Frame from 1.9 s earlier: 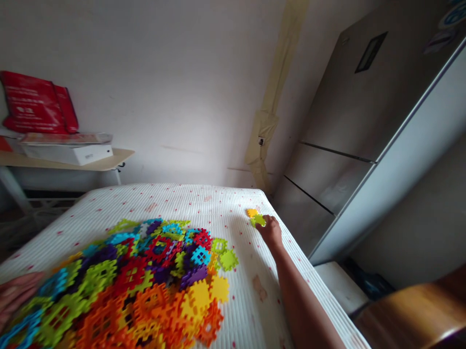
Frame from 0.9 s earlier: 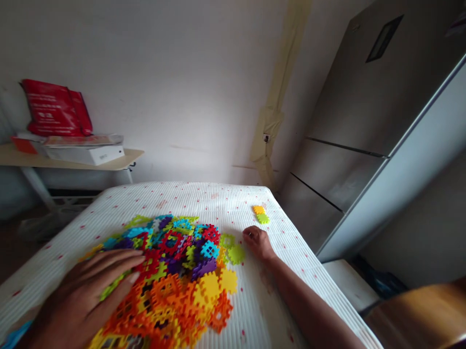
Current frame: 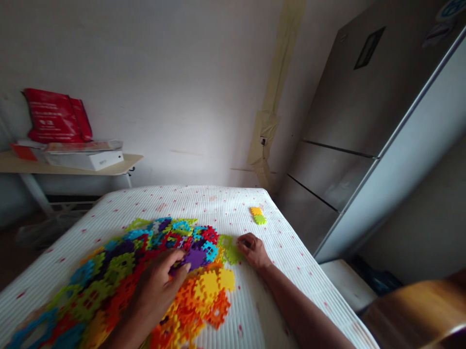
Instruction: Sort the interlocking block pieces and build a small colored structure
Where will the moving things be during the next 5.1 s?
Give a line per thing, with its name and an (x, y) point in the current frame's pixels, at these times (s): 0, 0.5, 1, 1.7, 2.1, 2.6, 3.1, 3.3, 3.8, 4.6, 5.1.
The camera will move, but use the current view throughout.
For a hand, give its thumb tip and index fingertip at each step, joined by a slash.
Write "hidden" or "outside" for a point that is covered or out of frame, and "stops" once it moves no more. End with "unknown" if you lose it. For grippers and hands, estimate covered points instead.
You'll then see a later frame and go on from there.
solid purple block piece: (194, 259) (192, 263) (209, 252) (265, 230) (265, 230) (264, 230) (265, 231) (265, 231) (265, 231) hidden hidden
purple window block piece: (191, 281) (183, 289) (188, 281) (186, 278) (187, 277) (192, 268) (189, 270) (187, 271) (190, 269) (266, 229) (264, 230)
left hand: (187, 262)/(186, 259) (187, 270)/(186, 266) (190, 276)/(190, 261) (188, 271)/(187, 257) (187, 270)/(187, 256) (190, 271)/(186, 250) (186, 268)/(180, 271) (184, 267)/(182, 267) (189, 271)/(188, 270) (193, 275)/(195, 274) (192, 276)/(194, 274)
right hand: (241, 245)/(238, 242) (195, 289)/(196, 252) (214, 263)/(213, 238) (272, 236)/(263, 229) (266, 234)/(265, 229) (264, 234)/(265, 226) (206, 276)/(201, 273) (197, 282)/(197, 272) (185, 295)/(193, 258) (266, 233)/(269, 229) (263, 233)/(266, 226)

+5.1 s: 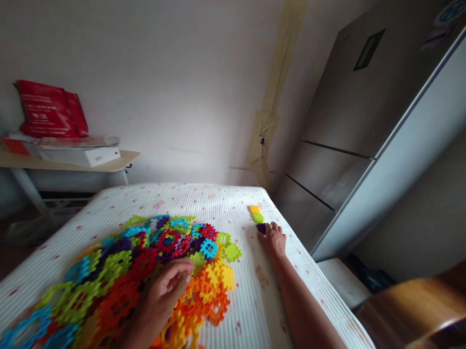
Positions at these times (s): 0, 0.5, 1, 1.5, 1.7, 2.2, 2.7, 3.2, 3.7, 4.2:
blue window block piece: (209, 249) (209, 249) (191, 271) (191, 269) (194, 273) (195, 272) (270, 237) stops
left hand: (190, 274)/(192, 272) (187, 273)/(191, 265) (184, 264)/(185, 256) (189, 267)/(184, 262) (189, 267)/(186, 264) (189, 268)/(186, 258) (189, 267)/(185, 257) (189, 267)/(187, 258) stops
right hand: (261, 231)/(264, 225) (206, 259)/(210, 245) (196, 283)/(189, 257) (190, 284)/(193, 259) (187, 288)/(194, 259) (195, 287)/(195, 255) (272, 243)/(274, 238) (269, 244)/(271, 241) (269, 243)/(271, 240) (268, 239)/(269, 237)

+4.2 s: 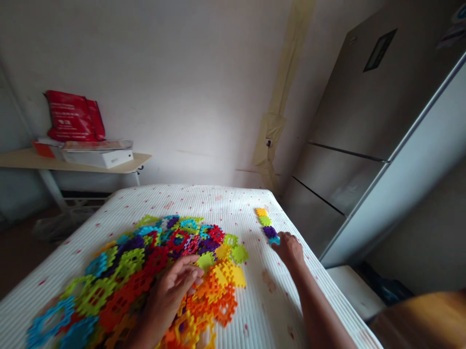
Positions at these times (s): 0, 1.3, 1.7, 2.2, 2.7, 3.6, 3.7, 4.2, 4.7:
solid blue block piece: hidden hidden hidden hidden (201, 261) (256, 233) (275, 238) (287, 238) (261, 264)
left hand: (198, 267)/(197, 259) (198, 271)/(199, 271) (197, 270)/(199, 271) (194, 267)/(195, 264) (194, 265)/(194, 260) (192, 263)/(190, 260) stops
right hand: (276, 242)/(277, 240) (205, 248)/(197, 249) (181, 244)/(171, 233) (189, 232)/(185, 233) (207, 244)/(204, 260) (257, 245)/(258, 230) (274, 244)/(274, 233) (285, 246)/(285, 238) (278, 248)/(282, 243)

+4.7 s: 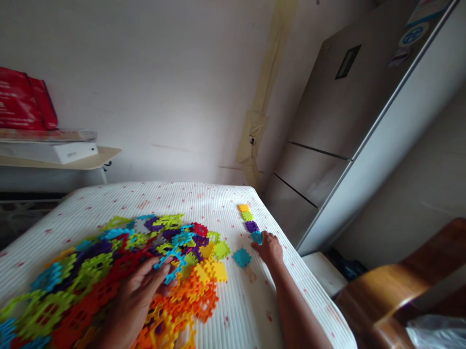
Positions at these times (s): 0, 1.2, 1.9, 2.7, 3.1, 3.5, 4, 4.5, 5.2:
blue window block piece: (258, 238) (195, 253) stops
solid blue block piece: (242, 258) (256, 239) (255, 238) (257, 239) (255, 239) (255, 239) (255, 239) hidden hidden
blue open-frame block piece: (170, 265) (169, 266) (170, 264) (190, 274) stops
solid blue block piece: hidden hidden hidden hidden (113, 231) (132, 222) (187, 280) (256, 235) (256, 237)
left hand: (169, 264)/(167, 259) (170, 263)/(166, 258) (169, 265)/(170, 259) (134, 259)/(154, 250) (119, 230)/(115, 231) (125, 224)/(128, 222) (182, 278)/(176, 283) (180, 289)/(180, 279) (180, 288)/(184, 283)
right hand: (258, 241)/(262, 236) (257, 244)/(258, 238) (255, 243)/(258, 239) (255, 240)/(260, 235) (258, 232)/(259, 231) (252, 233)/(251, 232) (180, 308)/(189, 269) (253, 239)/(258, 230) (256, 240)/(259, 235)

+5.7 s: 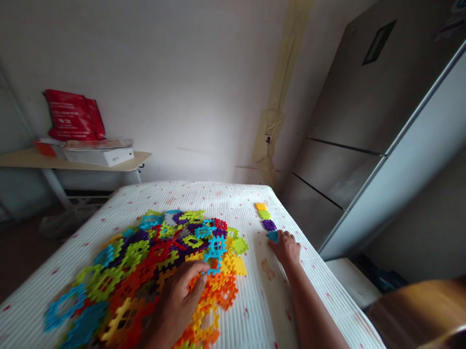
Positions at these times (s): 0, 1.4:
left hand: (203, 275)/(208, 271) (173, 214)/(167, 212)
right hand: (273, 240)/(277, 235) (270, 232)/(267, 233)

